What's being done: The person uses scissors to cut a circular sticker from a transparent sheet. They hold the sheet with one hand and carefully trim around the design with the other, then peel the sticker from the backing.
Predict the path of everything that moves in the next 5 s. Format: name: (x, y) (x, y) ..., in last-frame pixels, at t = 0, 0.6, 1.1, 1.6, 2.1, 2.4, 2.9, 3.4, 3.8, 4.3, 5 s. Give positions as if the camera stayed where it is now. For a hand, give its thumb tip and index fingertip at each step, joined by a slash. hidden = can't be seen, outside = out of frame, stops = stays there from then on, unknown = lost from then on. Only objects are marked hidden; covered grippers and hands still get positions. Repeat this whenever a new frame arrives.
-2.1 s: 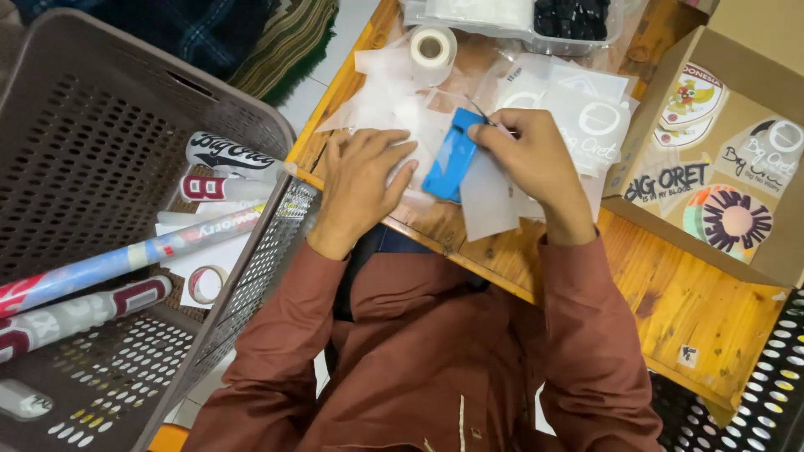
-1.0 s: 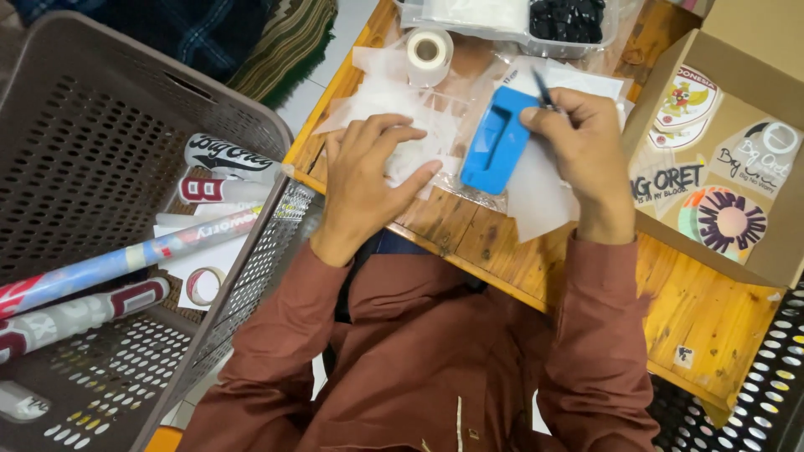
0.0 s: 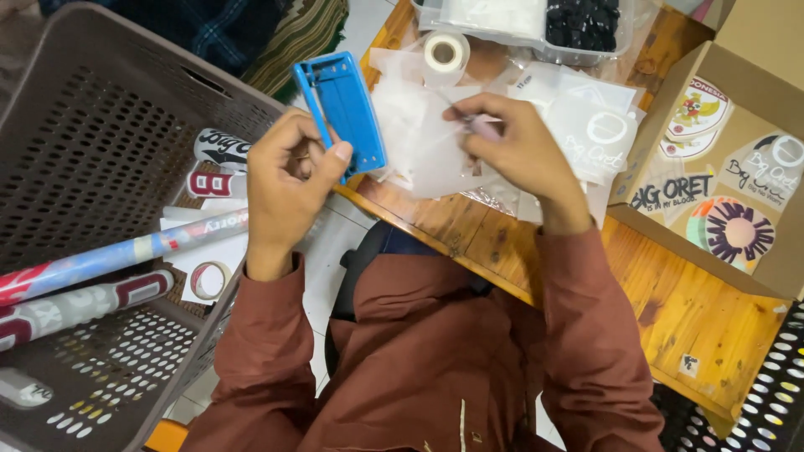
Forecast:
blue hole punch: (342, 116) (370, 131) (417, 119) (418, 128) (411, 131) stops
pink-handled snip scissors: (475, 123) (417, 100) (504, 77) (608, 91) (658, 97) (657, 100) (655, 101) (652, 102) (653, 102) (663, 101) (723, 126)
translucent sheet with white Big Oret logo: (593, 133) (593, 133) (593, 133) (593, 133) (593, 133) (593, 133) (593, 133) (593, 133) (593, 133) (593, 133) (606, 120)
blank translucent backing sheet: (442, 148) (420, 145) (439, 149) stops
left hand: (346, 144)/(327, 159) (384, 151)/(352, 164) (436, 141)/(400, 157) (443, 209)/(446, 123) (414, 229)/(412, 207) (396, 229)/(396, 227) (410, 230)/(405, 220) (395, 128)/(390, 123) (402, 74)/(402, 76) (423, 61)/(410, 76) (571, 132)/(574, 74)
right hand: (462, 140)/(448, 116) (406, 108)/(414, 98) (480, 80)/(478, 76) (582, 92)/(588, 87) (628, 97)/(631, 96) (628, 99)/(631, 100) (625, 102)/(628, 99) (626, 102)/(628, 100) (627, 104)/(629, 100) (635, 102)/(638, 99) (697, 113)/(699, 103)

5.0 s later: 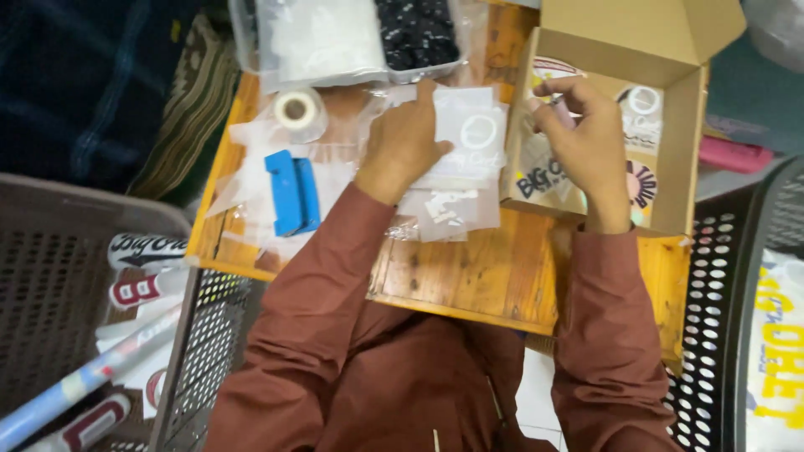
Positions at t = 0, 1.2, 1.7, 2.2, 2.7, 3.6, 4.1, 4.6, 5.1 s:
pink-handled snip scissors: (562, 109) (576, 98) (568, 101) (578, 97) (588, 95) (614, 87) (595, 93) (571, 107) (559, 109)
translucent sheet with white Big Oret logo: (465, 131) (514, 109) (507, 118) (507, 86) (517, 83) (532, 106) (521, 90) (493, 60) (477, 58)
left hand: (447, 145)/(430, 94) (497, 99)/(494, 49) (498, 103)/(498, 85) (484, 73)/(475, 73) (494, 91)/(474, 66) (506, 128)/(504, 94) (509, 121)/(506, 80) (492, 89)/(481, 60) (489, 81)/(475, 67)
right hand: (536, 105)/(535, 94) (548, 99)/(555, 87) (538, 107)/(544, 99) (546, 101)/(554, 100) (551, 107)/(566, 91) (575, 85)/(594, 74) (560, 95)/(574, 82) (583, 83)/(545, 93) (564, 87)/(539, 93)

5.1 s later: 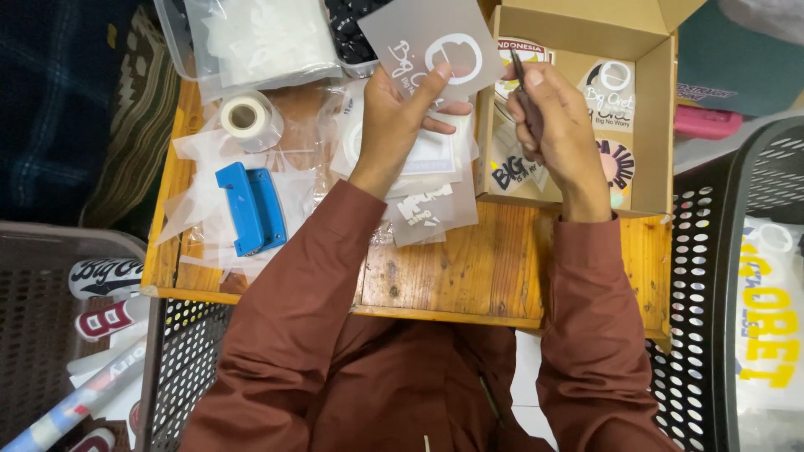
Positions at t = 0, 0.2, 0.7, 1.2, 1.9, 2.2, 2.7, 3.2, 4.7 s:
pink-handled snip scissors: (526, 95) (511, 100) (486, 118) (483, 112) (483, 112) (484, 113) (483, 113) (484, 115) (498, 111)
translucent sheet with white Big Oret logo: (431, 48) (424, 39) (413, 22) (435, 34) (442, 38) (444, 40) (437, 36) (441, 41) (456, 52)
left hand: (448, 70)/(433, 55) (439, 61)/(419, 40) (423, 47)/(402, 24) (446, 62)/(420, 39) (452, 67)/(426, 42) (453, 68)/(427, 40) (447, 65)/(420, 29) (452, 68)/(425, 34) (466, 80)/(443, 48)
right hand: (530, 72)/(504, 79) (517, 82)/(485, 86) (488, 95)/(462, 97) (490, 91)/(480, 105) (489, 92)/(476, 106) (490, 92)/(478, 106) (490, 93)/(479, 106) (488, 93)/(476, 105) (503, 88)/(496, 109)

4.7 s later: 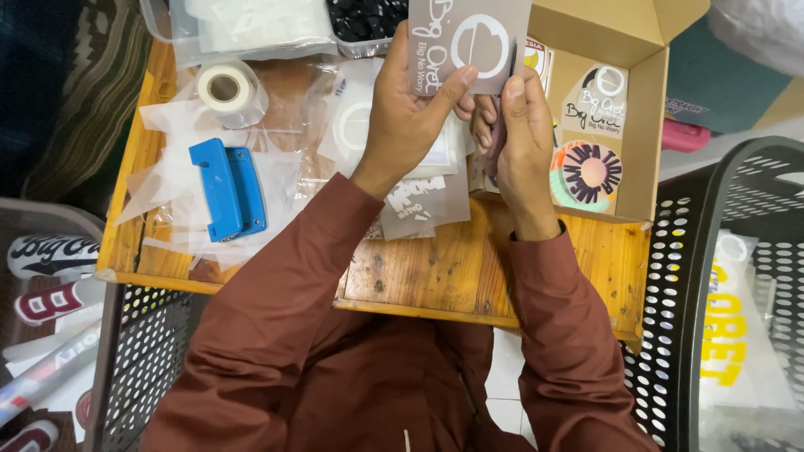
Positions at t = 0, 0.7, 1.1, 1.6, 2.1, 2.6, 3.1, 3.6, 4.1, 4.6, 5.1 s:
pink-handled snip scissors: (504, 105) (497, 107) (501, 113) (509, 99) (513, 97) (519, 91) (519, 91) (523, 94) (525, 96) (529, 94) (536, 91)
translucent sheet with white Big Oret logo: (466, 38) (447, 25) (427, 15) (463, 33) (466, 42) (477, 50) (479, 50) (482, 53) (485, 55) (489, 58) (497, 65)
left hand: (474, 69)/(453, 32) (456, 56)/(434, 21) (437, 41)/(414, 12) (470, 68)/(450, 37) (478, 78)/(455, 22) (486, 86)/(467, 24) (484, 88)/(455, 23) (489, 93)/(464, 20) (490, 95)/(470, 24) (494, 99)/(474, 30) (498, 107)/(479, 34)
right hand: (512, 82)/(501, 103) (508, 82)/(494, 60) (510, 90)/(490, 89) (521, 78)/(500, 68) (527, 75)/(503, 78) (528, 75)/(516, 109) (529, 75)/(520, 109) (533, 77)/(515, 105) (537, 76)/(514, 104) (541, 74)/(512, 100) (549, 72)/(526, 104)

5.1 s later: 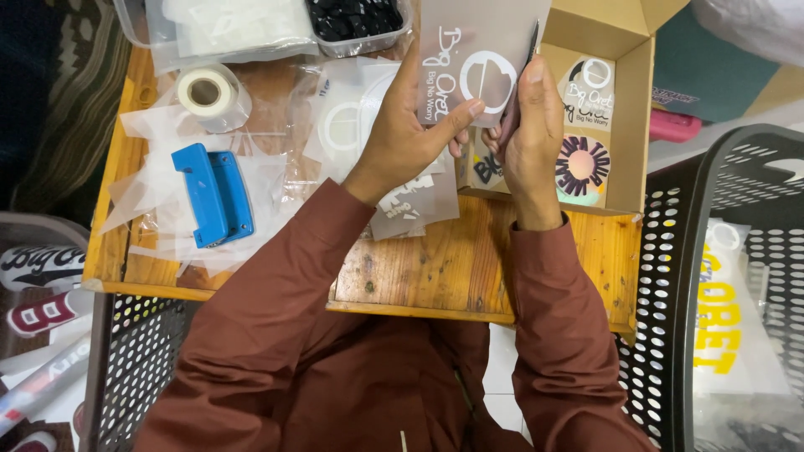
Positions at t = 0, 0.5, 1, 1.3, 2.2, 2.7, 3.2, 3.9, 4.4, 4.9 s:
pink-handled snip scissors: (519, 85) (524, 84) (529, 82) (529, 83) (537, 83) (535, 86) (535, 86) (536, 86) (607, 68) (551, 92)
translucent sheet with white Big Oret logo: (479, 60) (482, 64) (487, 68) (488, 69) (493, 78) (492, 79) (493, 79) (491, 73) (405, 23) (417, 27)
left hand: (481, 103)/(459, 30) (486, 110)/(468, 40) (492, 123)/(478, 51) (491, 124)/(480, 54) (494, 131)/(484, 58) (495, 133)/(486, 58) (494, 132)/(484, 58) (490, 127)/(476, 51) (416, 45)/outside (429, 59)/(399, 2)
right hand: (530, 66)/(509, 99) (538, 67)/(509, 95) (544, 65)/(514, 95) (541, 66)/(515, 102) (562, 63)/(520, 91) (553, 65)/(526, 102) (552, 64)/(524, 104) (555, 65)/(515, 68) (567, 61)/(577, 61) (542, 105)/(535, 102)

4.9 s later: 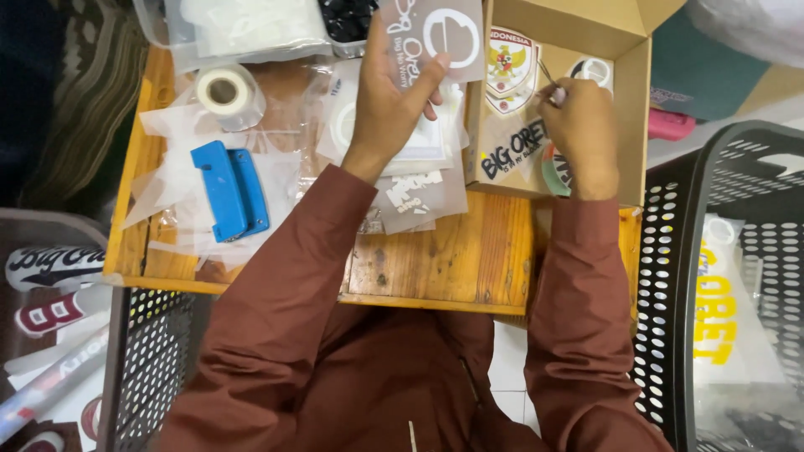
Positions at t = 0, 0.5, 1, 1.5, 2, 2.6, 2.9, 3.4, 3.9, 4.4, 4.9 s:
pink-handled snip scissors: (555, 90) (602, 64) (302, 131) (260, 149) (516, 26) (524, 82) (522, 85) (555, 96) (568, 81) (537, 88) (535, 86)
translucent sheet with white Big Oret logo: (432, 28) (430, 25) (438, 35) (443, 39) (462, 41) (462, 32) (468, 38) (488, 72) (484, 69) (468, 59) (466, 11)
left hand: (444, 58)/(415, 4) (439, 60)/(405, 13) (418, 60)/(397, 12) (444, 77)/(421, 35) (465, 81)/(441, 22) (470, 77)/(453, 20) (473, 80)/(454, 19) (473, 105)/(478, 31) (462, 94)/(454, 40) (467, 79)/(450, 43) (464, 22)/outside
right hand: (547, 103)/(539, 100) (560, 62)/(554, 61) (322, 136)/(336, 144) (281, 157)/(251, 149) (486, 24)/(474, 28) (534, 62)/(503, 68) (533, 65)/(502, 68) (560, 77)/(534, 87) (532, 74)/(529, 81) (508, 71)/(506, 79) (560, 67)/(509, 70)

